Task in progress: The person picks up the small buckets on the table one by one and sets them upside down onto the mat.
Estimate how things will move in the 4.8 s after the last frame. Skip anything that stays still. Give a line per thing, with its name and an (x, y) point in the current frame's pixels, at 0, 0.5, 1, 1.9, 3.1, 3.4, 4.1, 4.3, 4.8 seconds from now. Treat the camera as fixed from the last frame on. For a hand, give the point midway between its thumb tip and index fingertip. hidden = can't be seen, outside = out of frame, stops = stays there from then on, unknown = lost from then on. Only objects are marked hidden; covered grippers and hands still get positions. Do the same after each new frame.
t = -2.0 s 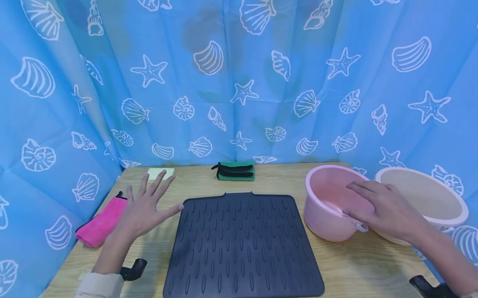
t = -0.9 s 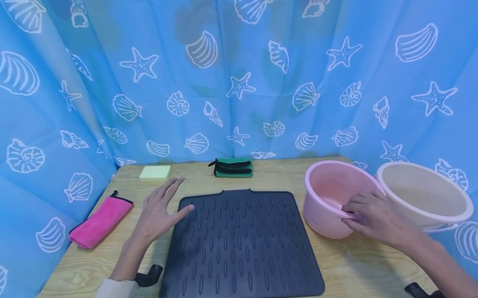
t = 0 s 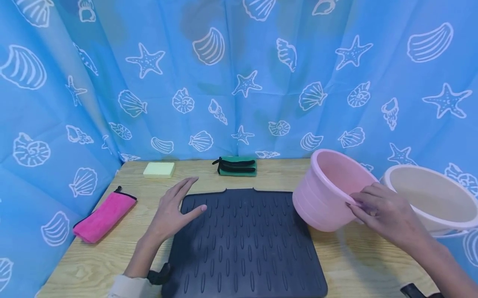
small pink bucket: (331, 192) (319, 188) (307, 185) (291, 184) (268, 183) (264, 181) (252, 178) (250, 177) (241, 175)
left hand: (206, 190) (208, 190) (215, 187) (221, 186) (222, 185) (222, 185) (225, 181) (225, 180) (218, 177)
right hand: (348, 202) (338, 198) (327, 194) (312, 193) (292, 189) (288, 188) (278, 186) (277, 185) (273, 184)

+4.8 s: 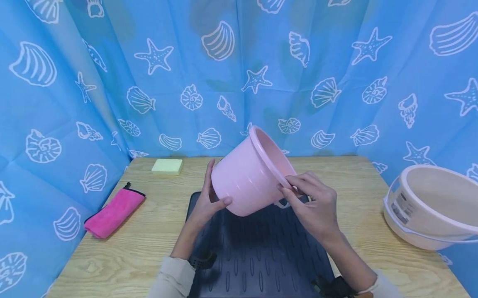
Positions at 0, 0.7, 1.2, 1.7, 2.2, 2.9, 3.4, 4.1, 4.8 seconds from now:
small pink bucket: (251, 174) (242, 176) (220, 175) (201, 174) (181, 178) (163, 181) (151, 182) (147, 183) (147, 186)
left hand: (227, 176) (220, 174) (197, 173) (180, 174) (162, 177) (144, 181) (132, 181) (129, 177) (133, 175)
right hand: (284, 184) (278, 187) (286, 195) (295, 214) (295, 234) (293, 247) (295, 259) stops

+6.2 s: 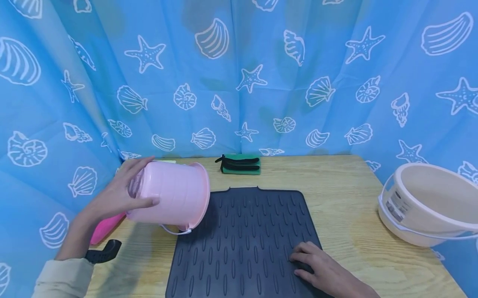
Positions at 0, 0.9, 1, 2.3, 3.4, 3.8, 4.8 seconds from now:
small pink bucket: (170, 195) (186, 195) (188, 195) (202, 197) stops
left hand: (164, 178) (186, 174) (189, 174) (216, 176) (230, 181) (231, 181) (251, 201)

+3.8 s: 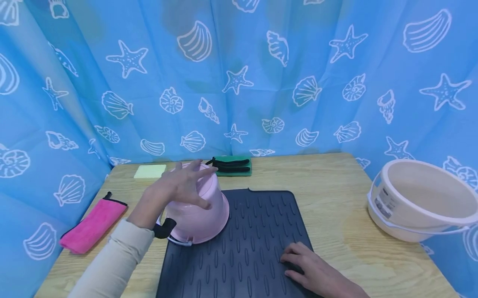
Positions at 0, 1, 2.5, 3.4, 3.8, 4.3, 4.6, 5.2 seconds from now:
left hand: (219, 184) (238, 204) (248, 254) (247, 268) stops
right hand: (283, 263) (284, 262) (283, 263) (283, 263) (293, 252) (323, 222) (343, 212) (376, 202)

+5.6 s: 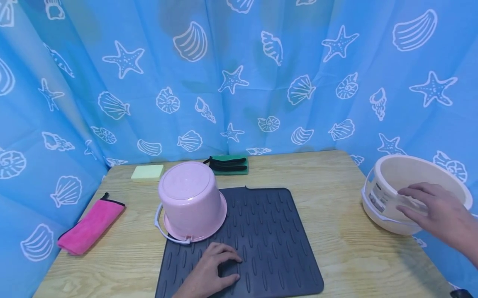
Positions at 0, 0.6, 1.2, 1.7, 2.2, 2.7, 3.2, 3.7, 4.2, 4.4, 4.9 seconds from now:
cream bucket with label: (415, 195) (415, 195) (415, 195) (413, 195) (405, 190) (387, 185) (375, 182) (362, 180) (350, 179) (347, 179) (338, 178)
right hand: (390, 198) (418, 204) (432, 209) (430, 209) (423, 198) (408, 196) (396, 194) (384, 193) (372, 192) (369, 192) (361, 190)

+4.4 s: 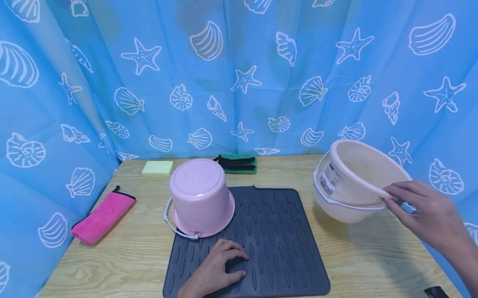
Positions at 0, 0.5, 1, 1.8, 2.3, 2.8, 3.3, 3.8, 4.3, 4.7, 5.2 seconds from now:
cream bucket with label: (359, 180) (351, 179) (339, 178) (326, 178) (317, 176) (304, 173) (298, 168) (292, 167) (288, 166) (285, 165) (284, 168)
left hand: (251, 262) (251, 262) (251, 263) (251, 262) (251, 261) (253, 229) (259, 192) (262, 173) (262, 170) (260, 168) (259, 167)
right hand: (381, 194) (373, 192) (362, 190) (352, 189) (343, 187) (332, 181) (331, 179) (328, 177) (325, 176) (322, 178) (321, 183)

